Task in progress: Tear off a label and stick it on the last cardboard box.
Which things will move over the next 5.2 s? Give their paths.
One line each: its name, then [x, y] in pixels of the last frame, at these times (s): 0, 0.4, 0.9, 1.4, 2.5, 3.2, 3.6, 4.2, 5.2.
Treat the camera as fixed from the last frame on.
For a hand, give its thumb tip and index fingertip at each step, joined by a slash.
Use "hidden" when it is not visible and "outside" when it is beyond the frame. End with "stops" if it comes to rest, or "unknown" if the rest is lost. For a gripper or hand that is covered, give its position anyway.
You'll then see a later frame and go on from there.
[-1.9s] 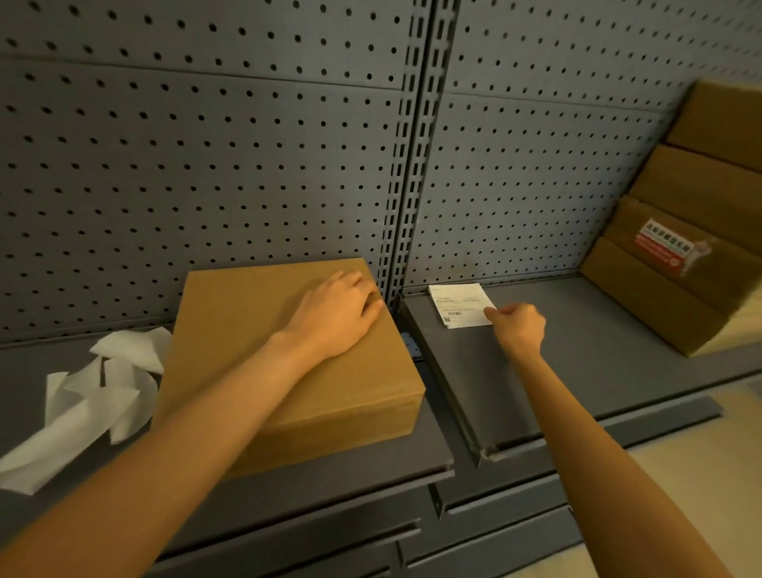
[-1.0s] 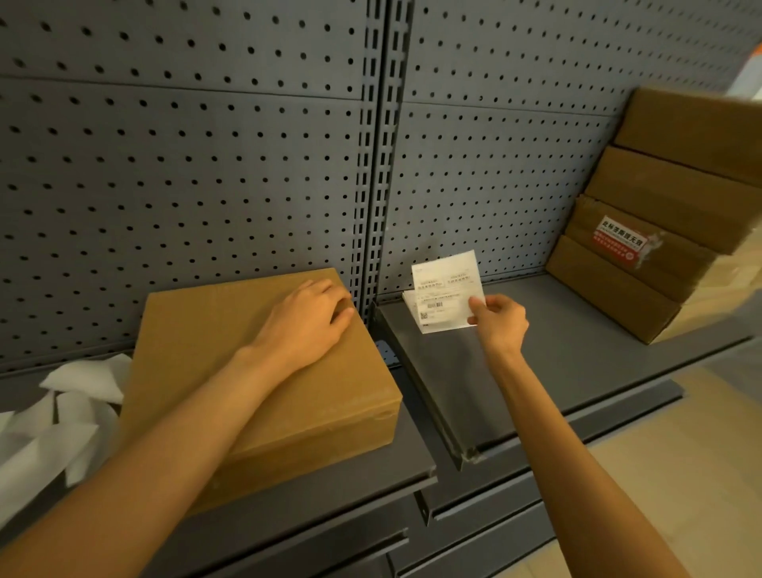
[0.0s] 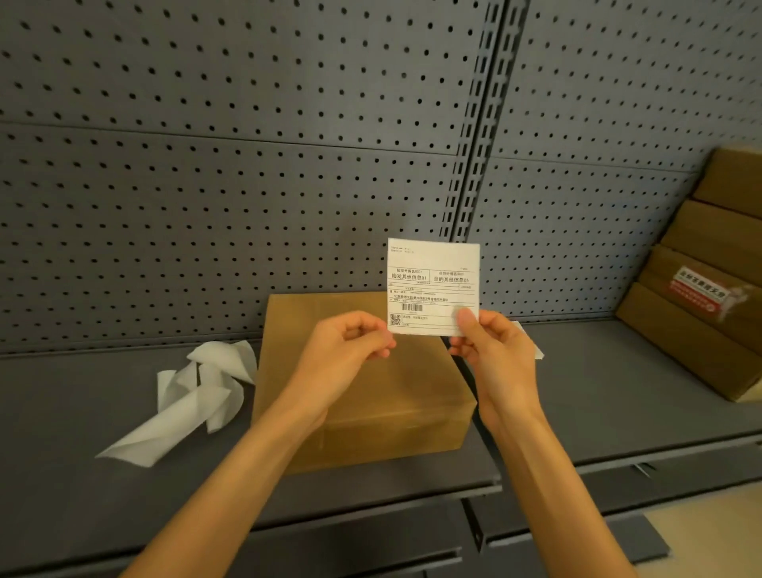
white printed shipping label: [432, 287] [418, 291] [390, 299] [345, 323] [367, 291] [325, 294] [341, 306] [322, 297] [342, 289]
white glossy label backing sheet: hidden hidden hidden hidden [272, 299] [172, 370] [184, 387] [191, 390] [191, 390]
left hand: [388, 335]/[397, 334] [377, 341]/[382, 341] [362, 335]/[369, 337] [364, 330]/[368, 334] [251, 312]/[259, 316] [147, 376]/[157, 385] [178, 380]/[165, 391] [300, 295]/[304, 300] [306, 287]/[314, 298]
right hand: [458, 308]/[455, 315] [443, 312]/[441, 318] [416, 319]/[417, 318] [367, 331]/[367, 313] [407, 289]/[398, 292] [373, 288]/[364, 291] [368, 296]/[360, 300] [347, 289]/[340, 296] [386, 296]/[393, 290]

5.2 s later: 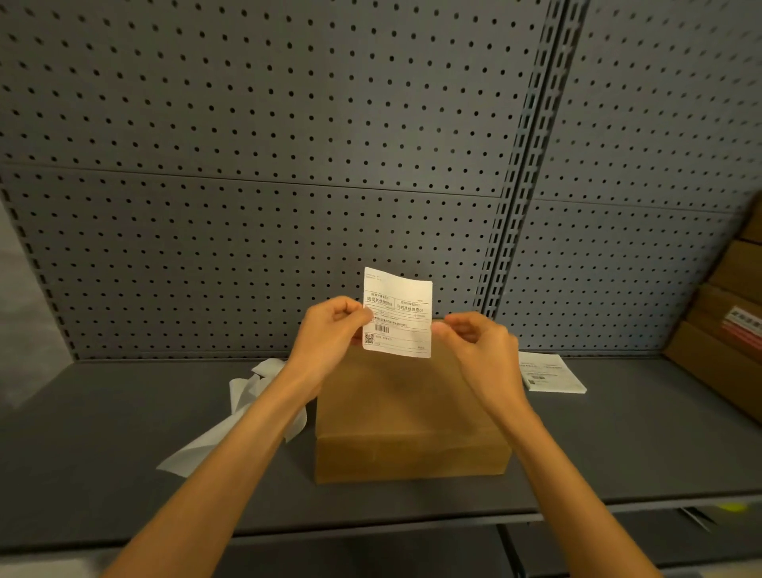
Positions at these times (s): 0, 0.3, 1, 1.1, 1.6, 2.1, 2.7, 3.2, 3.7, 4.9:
white printed shipping label: [398, 313] [405, 320] [403, 343] [402, 344] [401, 346] [400, 352] stops
left hand: [366, 311]/[372, 320] [371, 318]/[378, 327] [370, 341]/[365, 350] [369, 343]/[365, 351] [367, 347]/[363, 355] [369, 347]/[360, 349] [382, 373]/[384, 345] [381, 374]/[383, 345] [382, 340]/[378, 315] [405, 346]/[403, 321]
right hand: [437, 321]/[443, 316] [436, 330]/[437, 346] [428, 350]/[443, 369] [427, 352]/[440, 371] [426, 351]/[432, 367] [431, 352]/[439, 370] [408, 378]/[398, 353] [420, 370]/[425, 347] [407, 341]/[405, 316] [429, 347]/[436, 327]

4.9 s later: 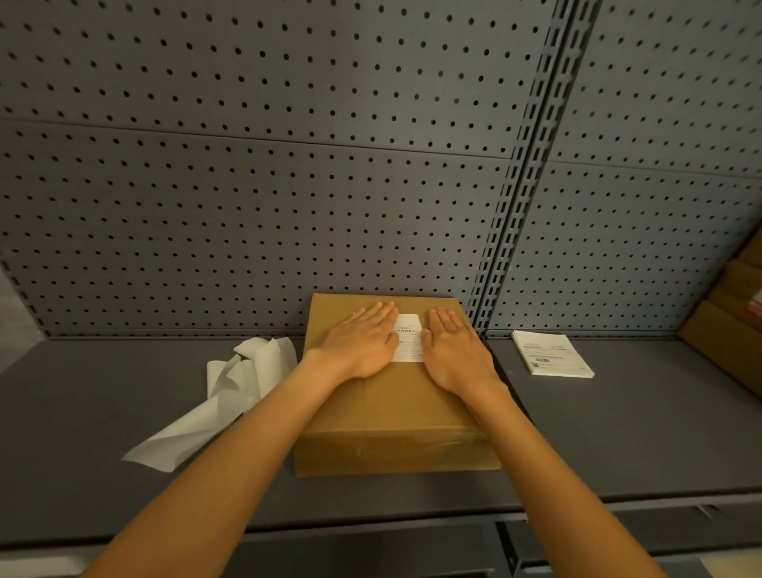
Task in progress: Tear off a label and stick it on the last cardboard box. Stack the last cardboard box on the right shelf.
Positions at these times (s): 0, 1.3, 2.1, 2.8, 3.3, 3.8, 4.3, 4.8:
brown cardboard box: [395, 384] [395, 384] [395, 384] [401, 389] [408, 373] [494, 292] outside hidden
white printed shipping label: [405, 337] [405, 337] [405, 337] [395, 350] [407, 336] [536, 260] outside hidden
left hand: [398, 328]/[397, 300] [375, 335]/[368, 307] [357, 348]/[355, 314] [337, 370]/[330, 369] [347, 366]/[336, 353] [411, 305]/[400, 281] [693, 287]/[638, 250] unknown
right hand: [425, 328]/[434, 306] [423, 334]/[423, 310] [421, 347]/[427, 313] [470, 379]/[466, 379] [482, 379]/[479, 371] [604, 364]/[591, 331] outside unknown

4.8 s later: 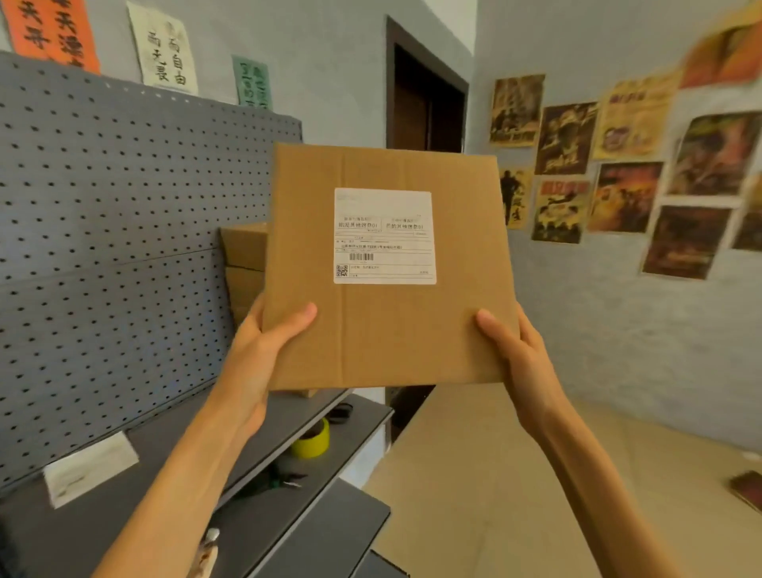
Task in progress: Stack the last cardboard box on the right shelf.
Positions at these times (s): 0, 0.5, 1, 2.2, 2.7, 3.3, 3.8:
brown cardboard box: [388, 268] [560, 241] [565, 223] [401, 188] [342, 183] [311, 207] [318, 205]
white printed shipping label: [385, 236] [574, 213] [571, 203] [419, 160] [352, 154] [315, 180] [324, 177]
left hand: [323, 307]/[302, 282] [516, 266]/[491, 251] [529, 240]/[516, 229] [396, 197]/[386, 188] [363, 189]/[311, 172] [311, 206]/[277, 199] [318, 201]/[281, 188]
right hand: [475, 311]/[478, 282] [661, 285]/[652, 259] [629, 244]/[630, 232] [454, 210]/[434, 189] [385, 176]/[362, 170] [351, 190]/[336, 192] [358, 191]/[344, 191]

